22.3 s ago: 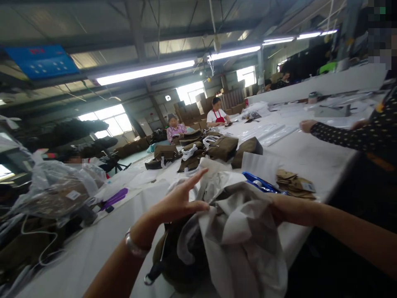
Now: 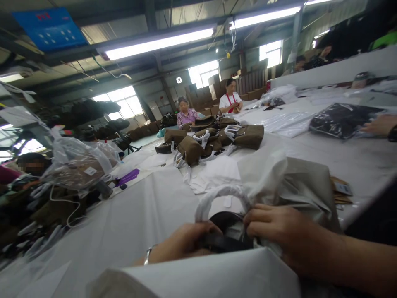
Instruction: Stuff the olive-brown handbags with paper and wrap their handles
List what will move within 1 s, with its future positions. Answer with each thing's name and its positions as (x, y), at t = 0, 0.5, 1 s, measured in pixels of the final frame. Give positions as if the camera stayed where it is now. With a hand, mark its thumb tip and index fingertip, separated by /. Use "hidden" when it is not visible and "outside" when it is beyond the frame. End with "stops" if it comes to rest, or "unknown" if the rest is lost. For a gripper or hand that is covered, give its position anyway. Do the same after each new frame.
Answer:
olive-brown handbag with wrapped handles: (226, 232) (228, 254) (220, 240)
large crumpled stuffing paper: (273, 232) (289, 265) (284, 255)
coiled black strap: (223, 234) (221, 242) (230, 265)
left hand: (222, 260)/(224, 246) (216, 263)/(219, 250) (220, 268)/(229, 261)
right hand: (264, 242)/(249, 244) (261, 258)/(246, 256) (239, 233)/(237, 236)

